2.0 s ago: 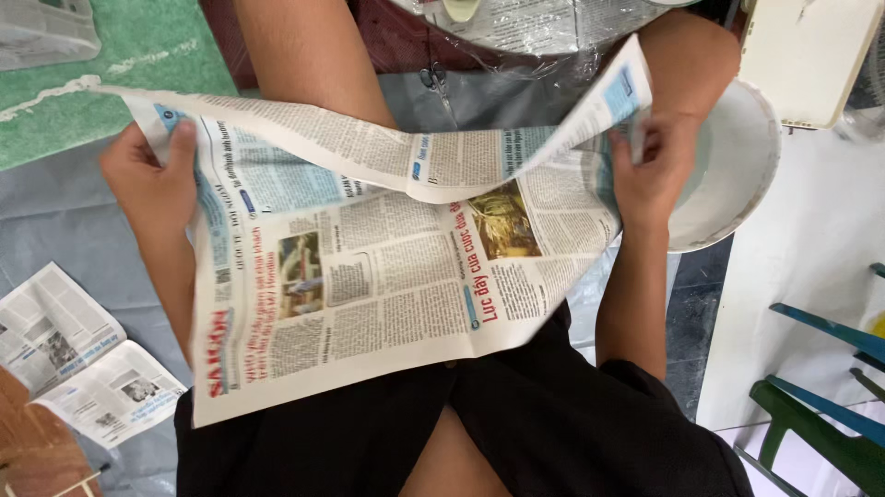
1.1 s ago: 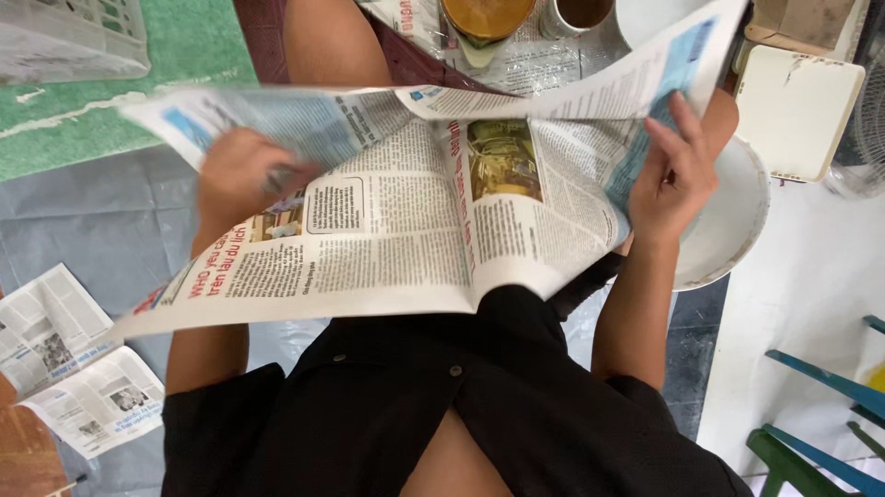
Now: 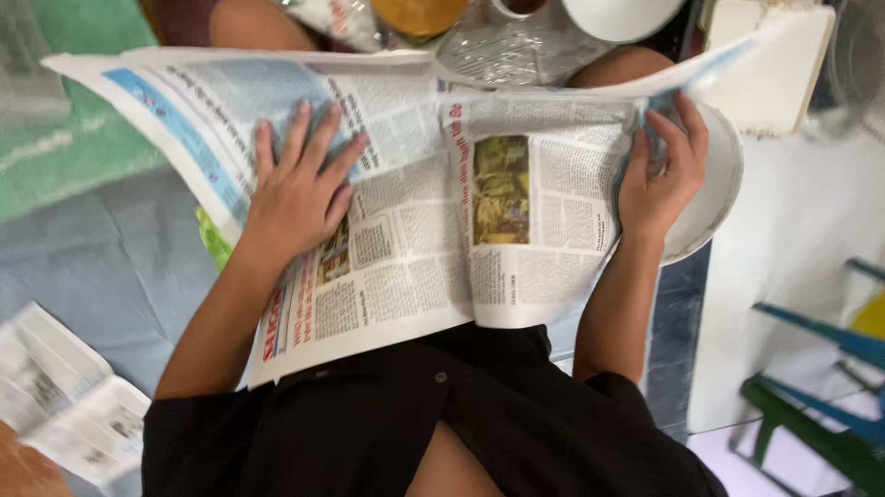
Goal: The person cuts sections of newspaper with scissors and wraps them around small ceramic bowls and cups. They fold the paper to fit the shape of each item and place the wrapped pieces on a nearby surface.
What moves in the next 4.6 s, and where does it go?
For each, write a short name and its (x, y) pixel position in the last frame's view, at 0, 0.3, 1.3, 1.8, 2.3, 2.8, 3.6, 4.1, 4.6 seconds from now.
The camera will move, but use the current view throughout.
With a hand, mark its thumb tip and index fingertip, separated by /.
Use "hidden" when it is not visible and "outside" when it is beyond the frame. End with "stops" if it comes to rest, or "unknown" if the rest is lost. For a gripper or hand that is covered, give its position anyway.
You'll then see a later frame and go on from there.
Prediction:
printed newspaper sheet: (436, 193) (418, 189) (343, 209) (302, 219) (337, 201) (232, 180) (266, 131) (282, 115) (300, 147)
left hand: (350, 189)/(362, 139) (292, 181)/(235, 151) unknown
right hand: (643, 136)/(650, 119) (604, 135)/(623, 110) outside (464, 105)/(458, 73) (433, 121)/(416, 95) (475, 155)/(453, 157) (397, 137)/(394, 121) (393, 125)/(391, 110) (418, 129)/(427, 107)

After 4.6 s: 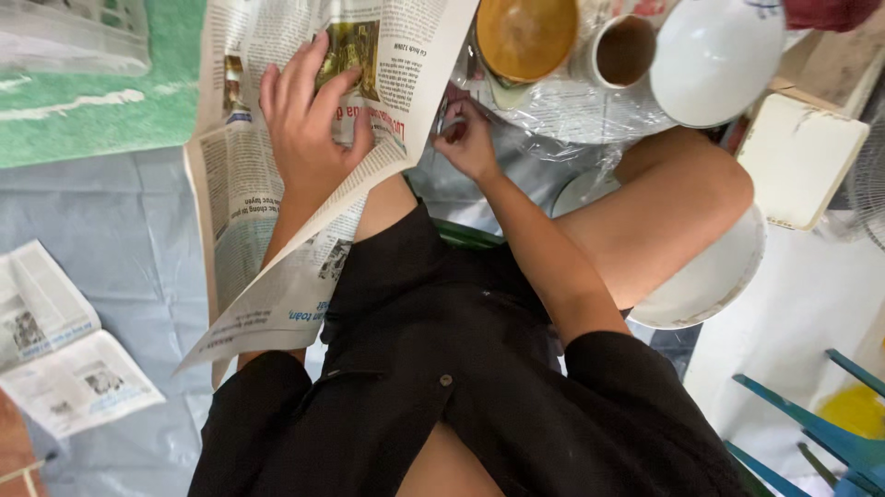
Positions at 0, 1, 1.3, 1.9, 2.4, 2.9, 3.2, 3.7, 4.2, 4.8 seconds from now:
printed newspaper sheet: (311, 138) (286, 152) (336, 148) (321, 150) (327, 146) (339, 135) (352, 136) (349, 155) (366, 165) (370, 177)
metal scissors: (449, 124) (478, 219) (521, 218) (416, 184) (408, 170) (412, 157) (412, 166) (457, 222) (438, 274) (437, 272)
left hand: (360, 110)/(353, 75) (388, 211)/(340, 121) (396, 216)/(360, 114) (351, 203)/(350, 152) (325, 130)/(323, 80) (329, 91)/(331, 76) (381, 237)/(365, 203) (353, 237)/(357, 220) (364, 215)/(369, 209) (380, 210)/(383, 206)
right hand: (430, 138)/(443, 118) (465, 247)/(465, 230) (498, 232)/(499, 216) (405, 191)/(395, 168) (405, 194)/(378, 141) (392, 198)/(399, 150) (393, 204)/(411, 176) (428, 261)/(440, 234) (446, 309)/(441, 304) (440, 298)/(444, 300)

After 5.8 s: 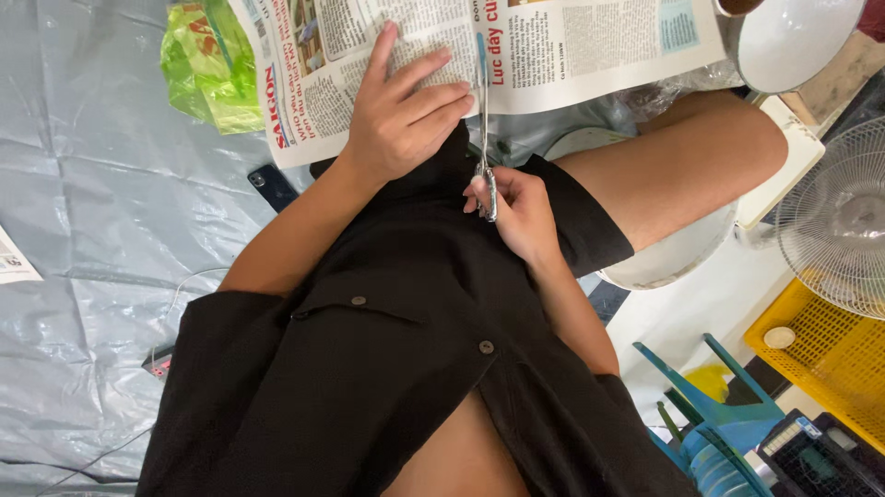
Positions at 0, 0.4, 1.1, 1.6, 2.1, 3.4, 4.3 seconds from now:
metal scissors: (485, 152) (487, 161) (493, 163) (505, 148) (502, 145) (495, 108) (501, 73)
left hand: (462, 106)/(469, 102) (457, 116)/(463, 112) (456, 118)/(469, 112) (473, 138)/(482, 129) (477, 145)/(486, 136) (472, 158)/(484, 151) (479, 184)/(492, 178)
right hand: (475, 180)/(470, 194) (477, 190)/(478, 203) (488, 194)/(492, 209) (509, 177)/(499, 198) (499, 173)/(496, 190) (491, 137)/(485, 149) (499, 99)/(489, 120)

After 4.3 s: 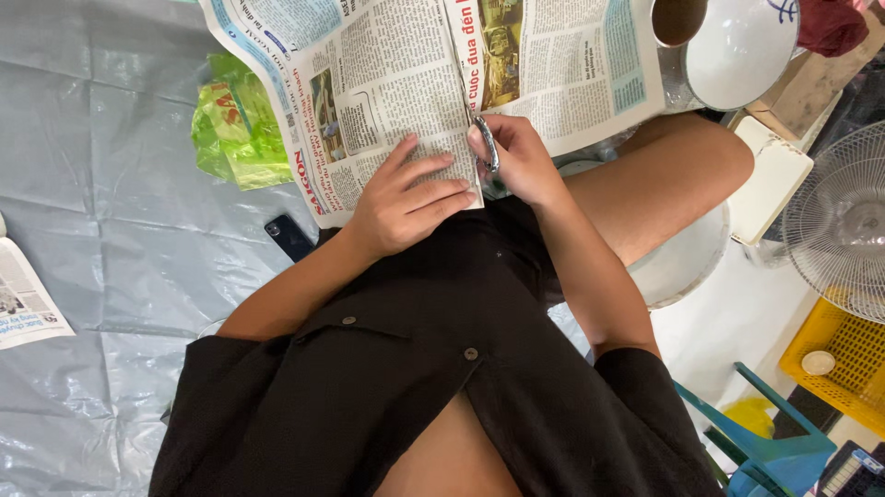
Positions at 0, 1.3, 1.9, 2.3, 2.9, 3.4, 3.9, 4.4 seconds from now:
printed newspaper sheet: (436, 83) (417, 76) (405, 80) (401, 81) (397, 89) (385, 88) stops
metal scissors: (472, 110) (475, 72) (476, 49) (474, 38) (476, 13) (467, 0) outside outside
left hand: (459, 207)/(470, 200) (459, 225)/(472, 218) (459, 238)/(473, 232) (460, 240)/(473, 235) (462, 247)/(475, 244) stops
right hand: (471, 132)/(467, 151) (477, 98)/(473, 123) (485, 61)/(476, 96) (475, 53)/(474, 88) (470, 16)/(470, 59) (458, 5)/(466, 47) outside/(469, 1) outside

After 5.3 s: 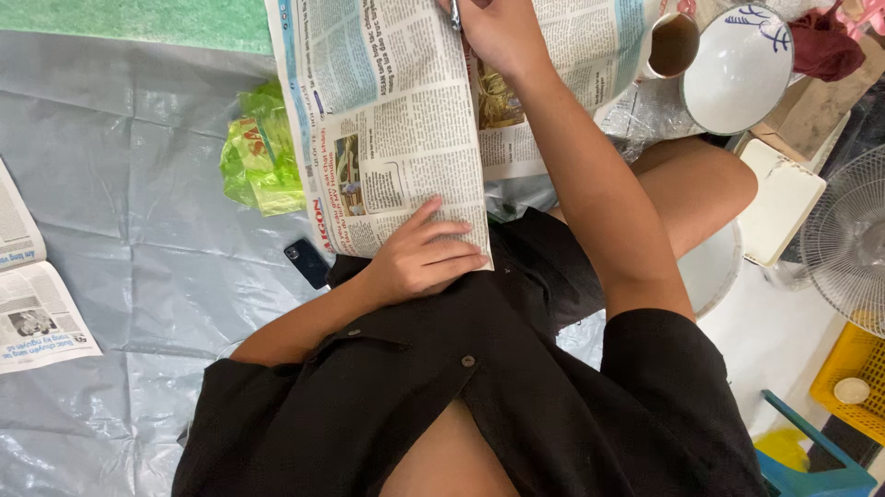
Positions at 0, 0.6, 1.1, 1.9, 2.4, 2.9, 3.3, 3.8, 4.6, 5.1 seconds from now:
printed newspaper sheet: (394, 117) (390, 124) (355, 95) (360, 70) (352, 60) (348, 56) (344, 56) (361, 68) (438, 124) (418, 96)
metal scissors: (455, 14) (460, 16) (618, 135) hidden hidden (603, 37) (512, 154) (510, 113) (573, 114) (549, 110)
newspaper half with red headline: hidden hidden (535, 90) hidden hidden (533, 65) (475, 108) (484, 145) (490, 147) (501, 150)
left hand: (469, 265)/(481, 262) (470, 271)/(480, 267) (452, 195)/(456, 193) (449, 166)/(454, 166) (449, 174)/(459, 172) (447, 170)/(454, 168) (442, 155)/(448, 155) (447, 171)/(451, 169) (459, 260)/(469, 259) (366, 204)/(374, 208)
right hand: outside/(457, 16) outside/(467, 7) (589, 123)/(598, 103) unknown

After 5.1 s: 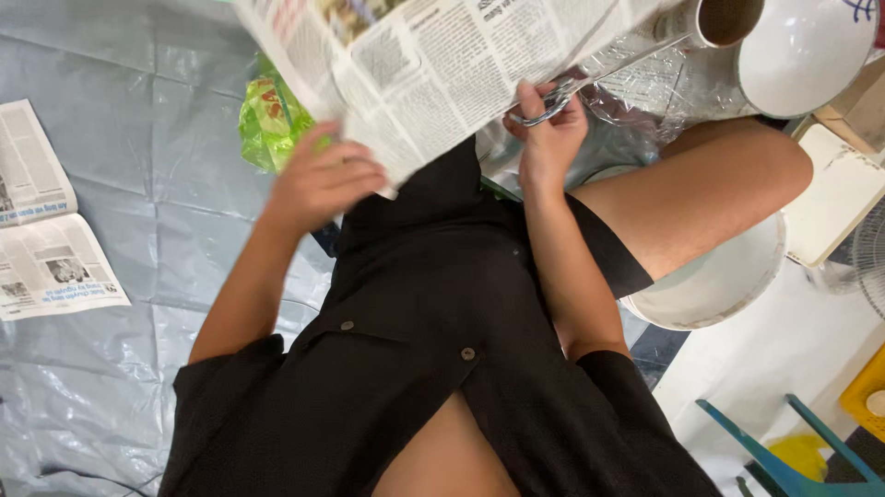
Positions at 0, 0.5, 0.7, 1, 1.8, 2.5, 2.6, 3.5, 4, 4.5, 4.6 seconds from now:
printed newspaper sheet: (436, 62) (448, 50) (462, 47) (456, 57) (461, 66) (457, 67) (455, 67) (455, 61) (468, 66) (460, 66) (461, 65)
metal scissors: (581, 83) (521, 108) (517, 121) (511, 170) (470, 159) (470, 155) (469, 155) (480, 152) (477, 136) (475, 126) (475, 125)
left hand: (376, 178)/(383, 183) (445, 154)/(450, 104) (437, 135)/(439, 112) (432, 127)/(435, 97) (440, 124)/(439, 116) (439, 123)/(442, 117) (438, 123)/(442, 116) (440, 109)/(435, 110) (449, 123)/(444, 120) (452, 133)/(445, 125) (451, 132)/(445, 125)
right hand: (525, 87)/(536, 91) (477, 113)/(487, 117) (497, 137)/(490, 143) (512, 192)/(490, 206) (469, 185)/(461, 201) (468, 178)/(463, 200) (467, 179)/(464, 200) (495, 173)/(474, 204) (480, 158)/(465, 187) (471, 144)/(462, 173) (470, 145)/(461, 173)

